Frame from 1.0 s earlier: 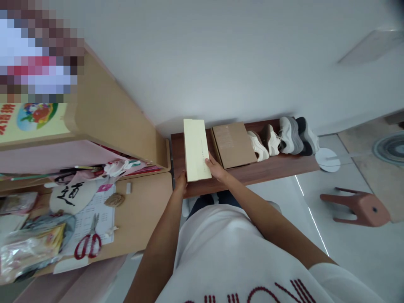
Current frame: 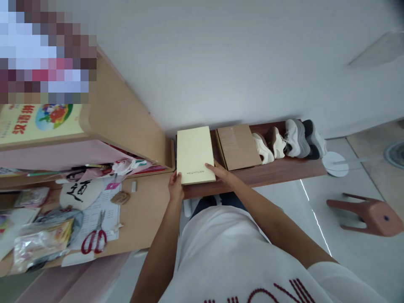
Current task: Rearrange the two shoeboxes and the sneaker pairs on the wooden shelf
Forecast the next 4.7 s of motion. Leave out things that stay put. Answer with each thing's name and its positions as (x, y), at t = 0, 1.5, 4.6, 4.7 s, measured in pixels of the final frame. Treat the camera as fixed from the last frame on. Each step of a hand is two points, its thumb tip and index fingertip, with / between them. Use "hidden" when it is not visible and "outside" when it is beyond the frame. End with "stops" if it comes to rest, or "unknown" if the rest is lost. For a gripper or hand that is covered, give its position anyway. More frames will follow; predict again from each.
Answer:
left hand: (180, 173)/(177, 171) (227, 162)/(220, 153) (224, 160)/(219, 158) (224, 161)/(219, 159)
right hand: (205, 164)/(208, 161) (255, 155)/(258, 147) (253, 151)/(249, 152) (251, 153)/(247, 153)

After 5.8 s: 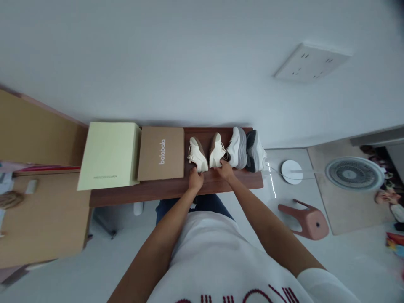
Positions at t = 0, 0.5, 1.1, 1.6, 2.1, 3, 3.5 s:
left hand: (201, 174)/(199, 168) (202, 170)/(203, 164) (201, 169)/(203, 166) (203, 171)/(203, 166) (230, 167)/(229, 160) (240, 165)/(239, 163) (242, 164)/(241, 162)
right hand: (216, 168)/(217, 163) (217, 164)/(216, 160) (212, 169)/(211, 167) (213, 170)/(212, 165) (260, 165)/(262, 161) (254, 166)/(253, 164) (252, 165)/(251, 164)

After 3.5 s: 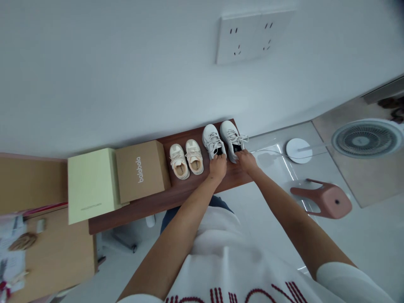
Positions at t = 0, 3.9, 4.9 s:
brown cardboard shoebox: (141, 170) (121, 178) (142, 169)
left hand: (225, 163)/(225, 160) (146, 215)/(145, 195) (180, 186)/(179, 176)

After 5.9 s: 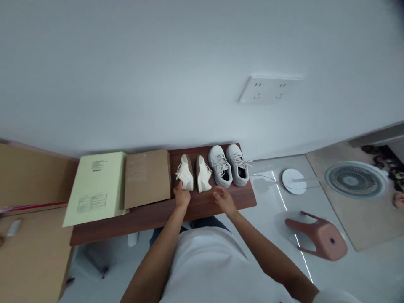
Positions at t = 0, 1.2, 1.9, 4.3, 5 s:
pale yellow shoebox: (97, 187) (97, 187) (97, 187) (95, 189) (78, 191)
left hand: (185, 191)/(183, 181) (218, 188)/(212, 184) (95, 229)/(94, 224) (55, 209)/(78, 204) (53, 217)/(60, 208)

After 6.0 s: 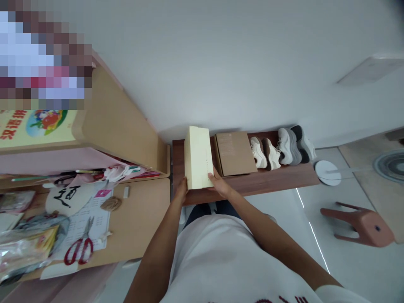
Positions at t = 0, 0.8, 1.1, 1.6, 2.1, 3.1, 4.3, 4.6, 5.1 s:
pale yellow shoebox: (199, 157) (192, 159) stops
left hand: (186, 176)/(188, 177) (179, 180)/(174, 175) (180, 182)/(175, 177) (182, 179)/(172, 172) (224, 166)/(216, 160) (226, 165)/(214, 161) (223, 170)/(222, 171) (223, 169)/(223, 172) (220, 168)/(215, 168)
right hand: (208, 172)/(210, 165) (204, 172)/(204, 167) (204, 173)/(204, 171) (210, 179)/(211, 171) (253, 161)/(252, 155) (245, 162)/(241, 158) (255, 164)/(250, 154) (260, 161)/(254, 153) (248, 165)/(243, 160)

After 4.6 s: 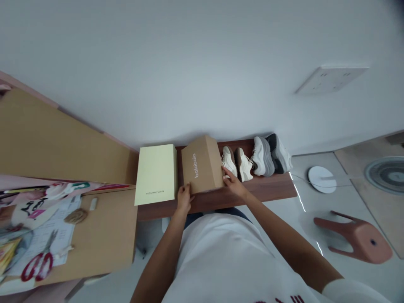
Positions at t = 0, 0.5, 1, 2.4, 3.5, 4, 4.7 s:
small cream sneaker: (244, 164) (244, 164) (244, 164) (242, 154) (242, 158) stops
left hand: (188, 183)/(189, 185) (184, 181)/(180, 181) (187, 184)/(180, 180) (233, 172)/(230, 167) (259, 177)/(255, 169) (262, 172)/(261, 168) (269, 169)/(268, 168)
right hand: (221, 176)/(221, 165) (212, 179)/(212, 172) (208, 181)/(210, 172) (243, 171)/(242, 169) (286, 167)/(289, 161) (287, 168)/(287, 165) (284, 171)/(281, 168)

